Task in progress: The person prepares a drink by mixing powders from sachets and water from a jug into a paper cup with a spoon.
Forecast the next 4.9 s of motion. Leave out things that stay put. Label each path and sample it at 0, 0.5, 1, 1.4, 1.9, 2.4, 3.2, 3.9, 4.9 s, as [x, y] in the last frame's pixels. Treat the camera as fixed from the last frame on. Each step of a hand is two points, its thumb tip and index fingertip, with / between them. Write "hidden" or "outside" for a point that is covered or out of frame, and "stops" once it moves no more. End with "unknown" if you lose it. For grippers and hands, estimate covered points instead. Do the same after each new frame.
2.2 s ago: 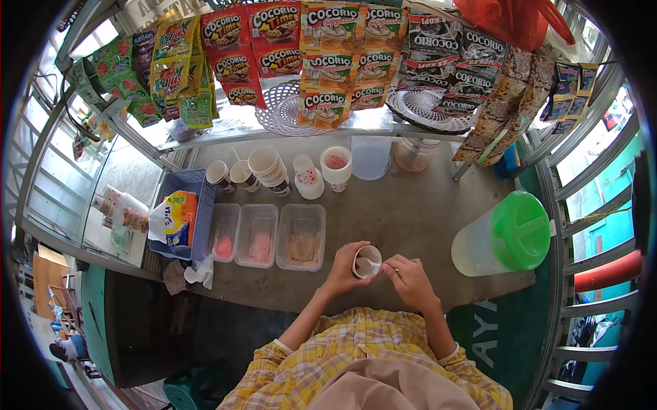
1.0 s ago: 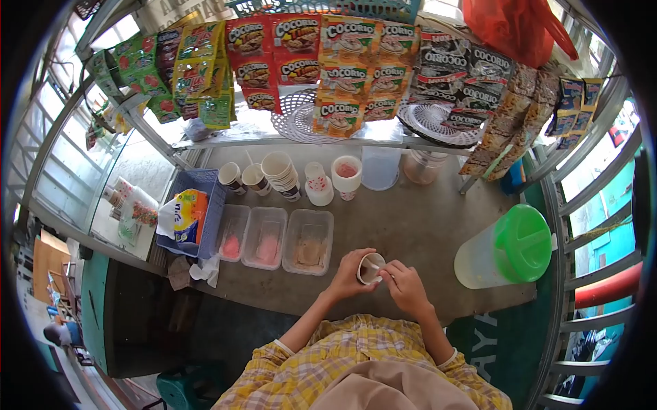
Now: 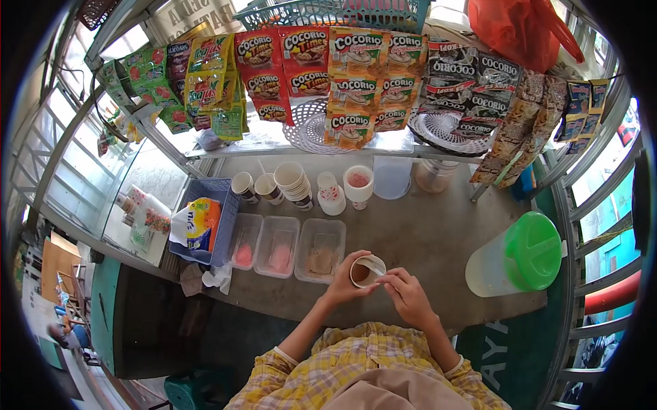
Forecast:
white paper cup with brown mixture: [366, 272] [364, 278] [369, 286] [372, 289] [375, 287] [374, 284] stops
small white plastic spoon: [377, 272] [369, 277] [370, 287] [379, 287] [380, 289] [380, 282] stops
left hand: [375, 287]/[368, 253] [374, 295]/[368, 260] [374, 302]/[374, 269] [377, 305]/[375, 272] [379, 303]/[378, 270] [380, 299]/[377, 267] stops
right hand: [387, 287]/[380, 283] [381, 294]/[375, 291] [381, 299]/[375, 296] [385, 295]/[383, 294] [385, 292]/[384, 294] [387, 290]/[386, 291] stops

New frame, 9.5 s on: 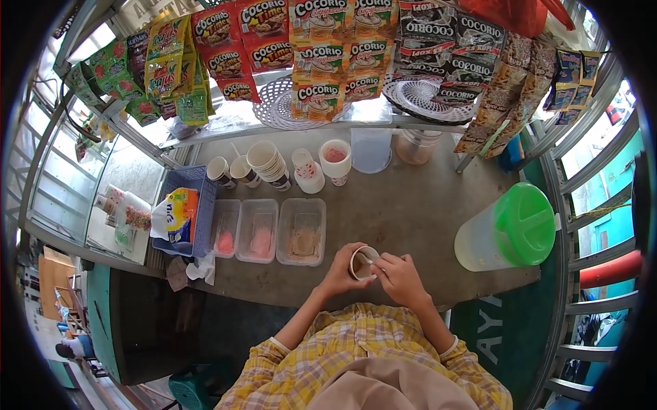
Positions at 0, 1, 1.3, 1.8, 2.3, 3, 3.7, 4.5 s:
white paper cup with brown mixture: [363, 263] [361, 263] [363, 266] [363, 266] [364, 267] [359, 264] [350, 263] [358, 265]
left hand: [372, 281]/[365, 246] [369, 279]/[359, 244] [369, 282]/[363, 247] [371, 283]/[362, 248] [370, 284]/[364, 248] [366, 281]/[362, 248] [365, 275]/[344, 244] [367, 272]/[355, 246]

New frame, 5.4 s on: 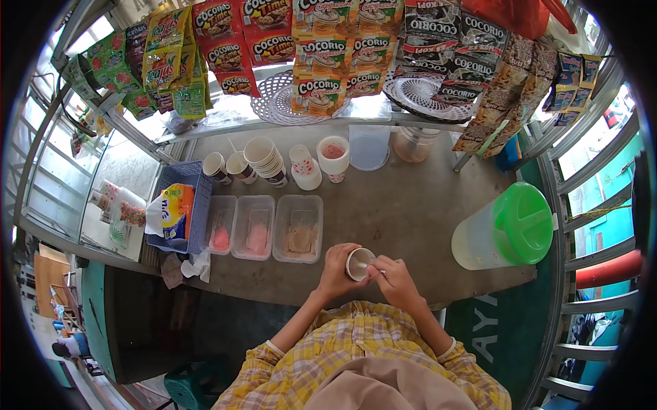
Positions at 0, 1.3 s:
small white plastic spoon: [365, 265] [349, 243]
right hand: [370, 271]/[370, 274] [469, 274]/[477, 265]

